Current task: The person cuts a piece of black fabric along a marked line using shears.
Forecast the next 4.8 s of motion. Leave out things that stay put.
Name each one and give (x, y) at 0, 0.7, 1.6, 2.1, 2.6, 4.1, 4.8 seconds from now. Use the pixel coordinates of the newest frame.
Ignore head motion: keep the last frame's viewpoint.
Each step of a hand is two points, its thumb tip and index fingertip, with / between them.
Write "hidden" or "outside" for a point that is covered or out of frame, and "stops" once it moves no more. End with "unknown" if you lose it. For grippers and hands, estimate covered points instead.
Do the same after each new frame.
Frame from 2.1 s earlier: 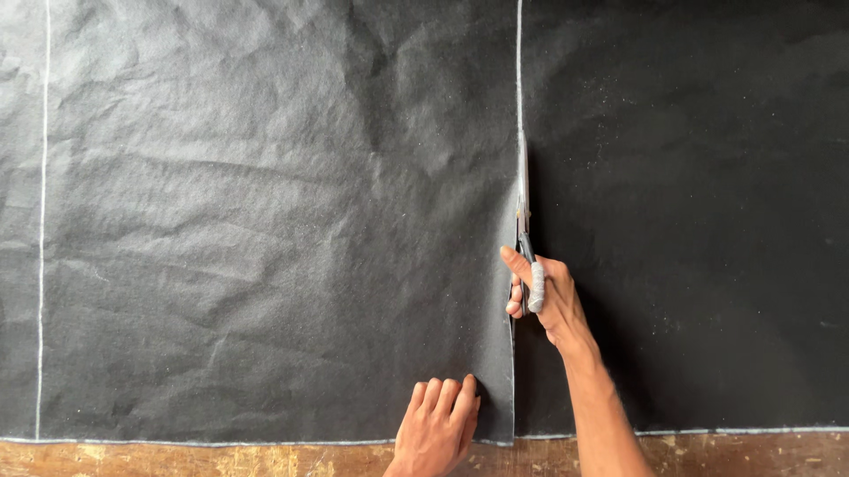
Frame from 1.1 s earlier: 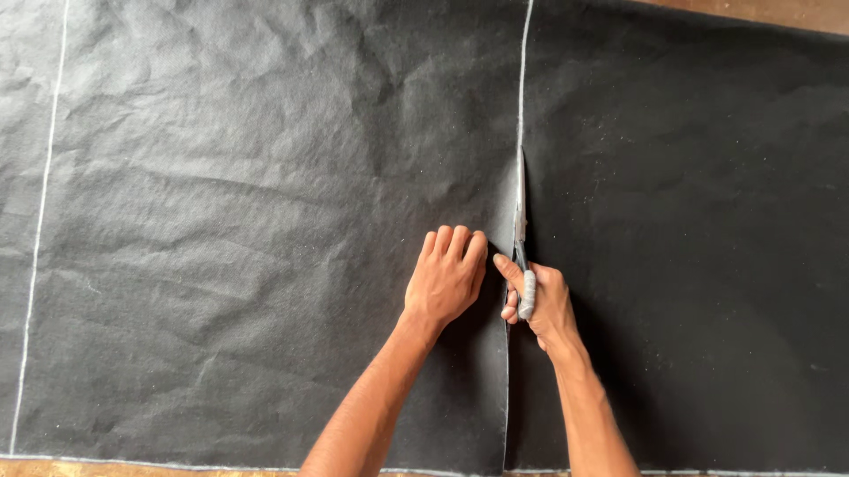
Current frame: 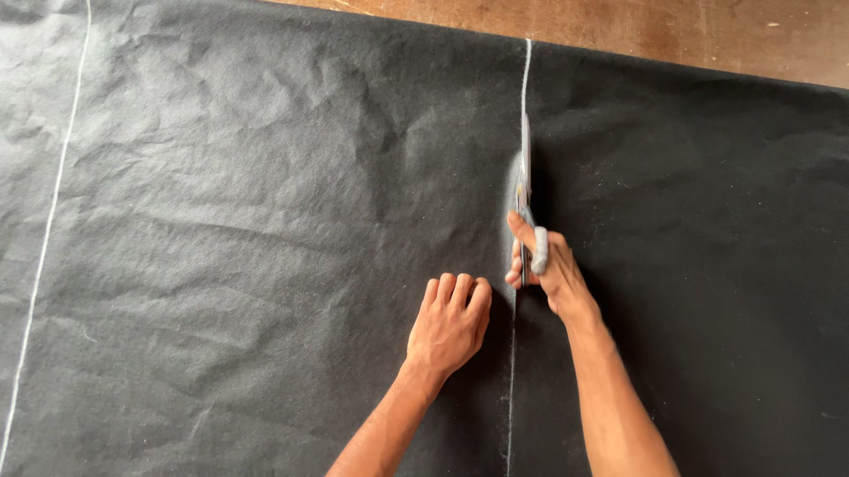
metal shears with cloth-wrapped handle: (524, 201) (524, 164) (525, 124) (523, 105) (523, 99) (526, 281) (618, 399)
right hand: (513, 215)/(516, 258) (505, 176)/(514, 214) (509, 133)/(517, 171) (509, 110)/(516, 149) (506, 106)/(517, 140) (531, 298)/(528, 340) (575, 434)/(573, 445)

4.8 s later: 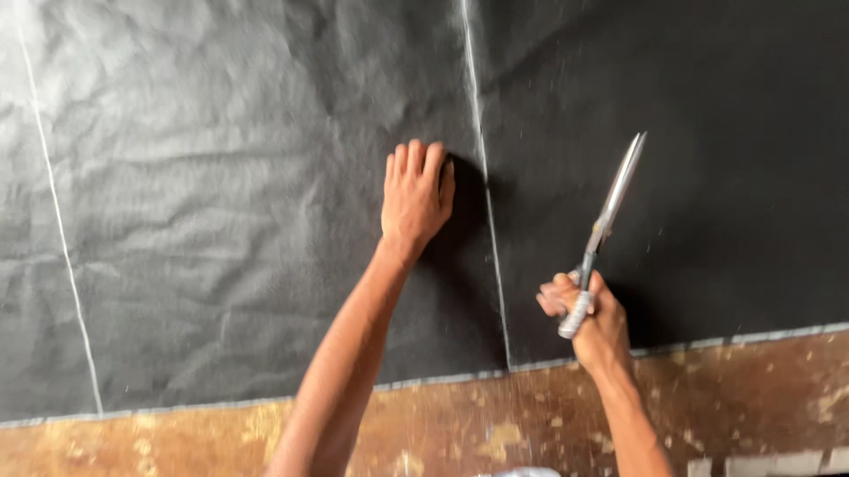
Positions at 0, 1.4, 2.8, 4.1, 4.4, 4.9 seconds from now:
metal shears with cloth-wrapped handle: (600, 235) (585, 434) outside (529, 462) (528, 451) (521, 448)
left hand: (447, 161)/(440, 148) (495, 394)/(496, 355) (480, 380)/(488, 341) (489, 385)/(486, 336) stops
right hand: (559, 276)/(562, 288) outside outside outside outside outside

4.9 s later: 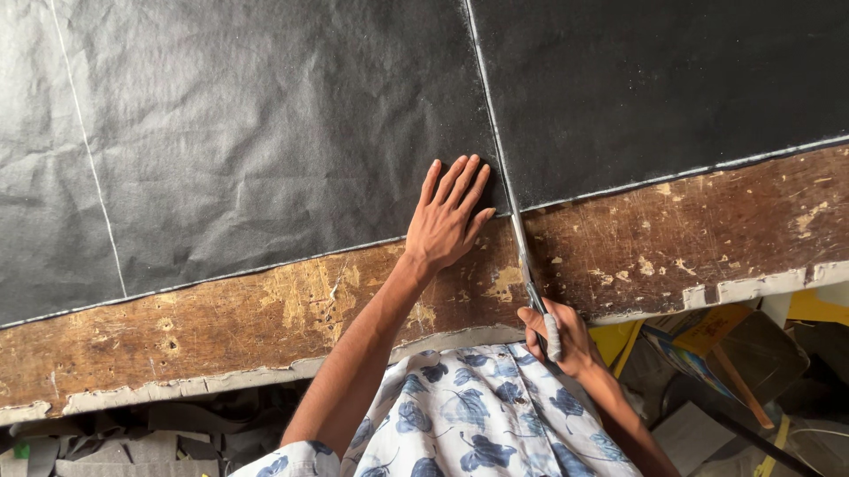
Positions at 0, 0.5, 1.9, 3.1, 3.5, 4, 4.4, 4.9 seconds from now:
metal shears with cloth-wrapped handle: (528, 280) (525, 272) (523, 253) (511, 204) (507, 179) (501, 157) (500, 155) (500, 148)
left hand: (494, 212)/(487, 166) (493, 211)/(485, 166) (491, 210)/(482, 164) (489, 198)/(476, 152) (487, 199)/(476, 153) (486, 196)/(477, 155) (461, 153)/(467, 117) (456, 75)/(452, 46)
right hand: (525, 311)/(530, 324) (516, 301)/(523, 316) (518, 282)/(523, 301) (495, 237)/(510, 258) (494, 209)/(505, 232) (490, 187)/(501, 210) (487, 184)/(501, 207) (487, 170)/(500, 194)

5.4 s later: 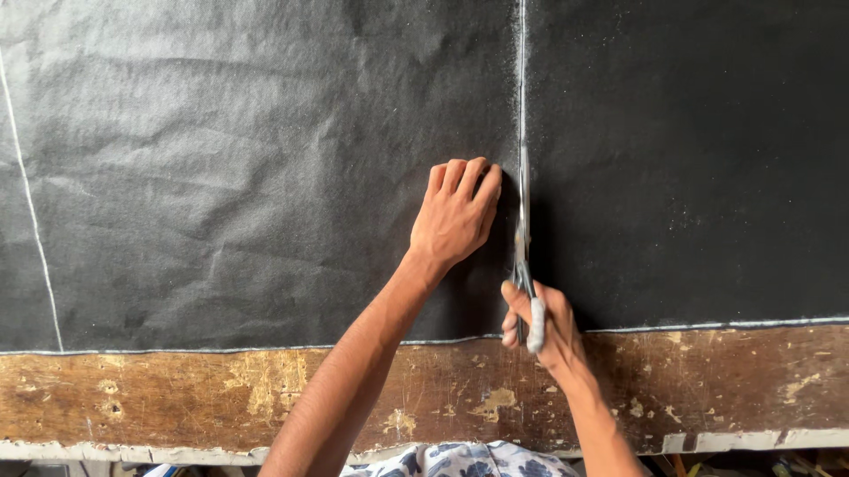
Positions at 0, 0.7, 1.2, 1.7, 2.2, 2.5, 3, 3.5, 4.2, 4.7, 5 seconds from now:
metal shears with cloth-wrapped handle: (523, 254) (522, 210) (523, 180) (524, 138) (526, 102) (527, 105) (527, 86) (526, 56) outside outside outside
left hand: (493, 198)/(495, 167) (495, 197)/(493, 167) (492, 201)/(493, 166) (493, 198)/(495, 167) (493, 198)/(495, 164) (477, 174)/(491, 145) (490, 32)/(485, 1) stops
right hand: (505, 284)/(512, 307) (497, 242)/(512, 271) (499, 210)/(510, 240) (502, 169)/(512, 203) (505, 128)/(516, 168) (502, 133)/(511, 167) (507, 107)/(518, 156) (506, 80)/(518, 126) (504, 23)/(517, 76) outside/(513, 39) outside

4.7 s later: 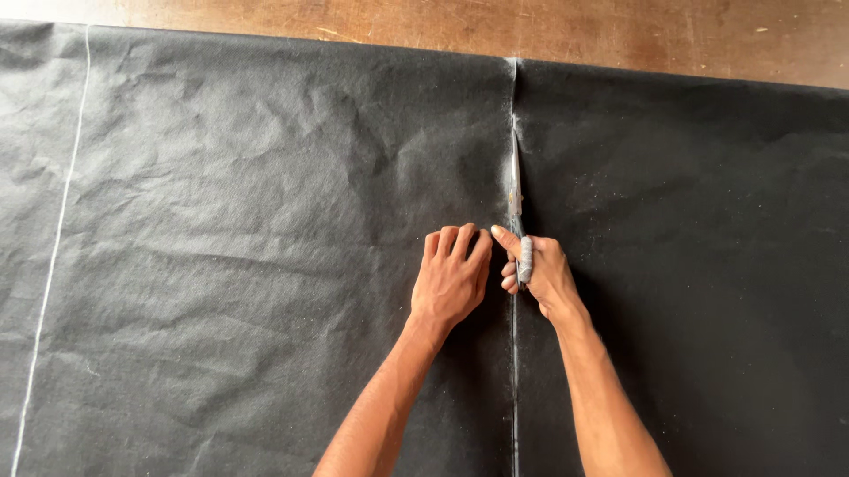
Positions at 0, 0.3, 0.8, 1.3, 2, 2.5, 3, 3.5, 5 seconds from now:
metal shears with cloth-wrapped handle: (516, 209) (518, 181) (518, 153) (517, 128) (514, 104) (538, 159) (479, 405) outside outside
left hand: (485, 258)/(486, 235) (487, 257)/(485, 234) (487, 258)/(486, 232) (487, 258)/(485, 232) (486, 261)/(484, 234) (484, 256)/(483, 233) (571, 440)/(593, 417) outside outside
right hand: (498, 225)/(507, 261) (504, 195)/(512, 235) (505, 166)/(510, 207) (509, 128)/(509, 179) (497, 112)/(506, 154) (559, 176)/(528, 224) outside outside outside

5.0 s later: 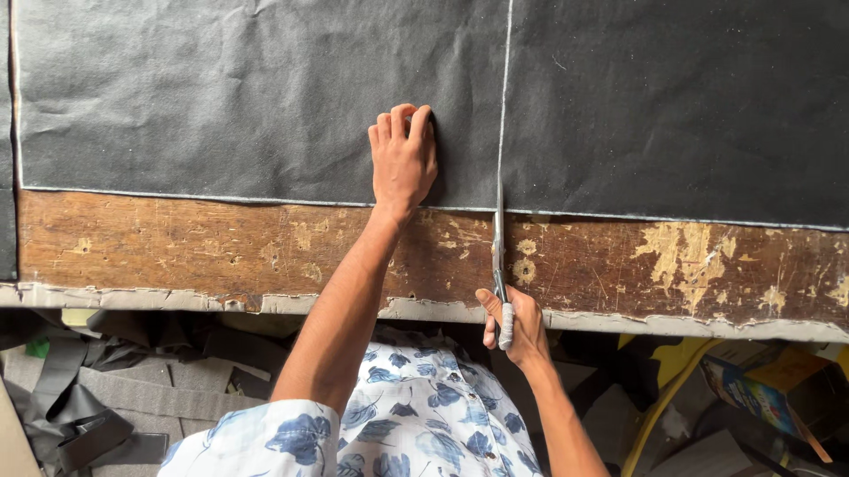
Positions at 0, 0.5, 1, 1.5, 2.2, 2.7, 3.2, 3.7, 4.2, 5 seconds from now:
metal shears with cloth-wrapped handle: (499, 258) (499, 252) (497, 230) (502, 204) (504, 174) (502, 169) (506, 137) (508, 96) (510, 69) (510, 25)
left hand: (429, 131)/(424, 108) (428, 130)/(424, 108) (426, 130)/(423, 107) (427, 130)/(424, 105) (431, 123)/(427, 91) (467, 36)/outside (464, 45)/(470, 2) (467, 35)/outside stops
right hand: (479, 290)/(489, 312) (487, 285)/(488, 307) (472, 257)/(482, 281) (485, 222)/(488, 253) (484, 187)/(485, 219) (476, 191)/(481, 219) (483, 153)/(486, 186) (489, 115)/(506, 158) (494, 90)/(502, 135) (487, 47)/(494, 91)

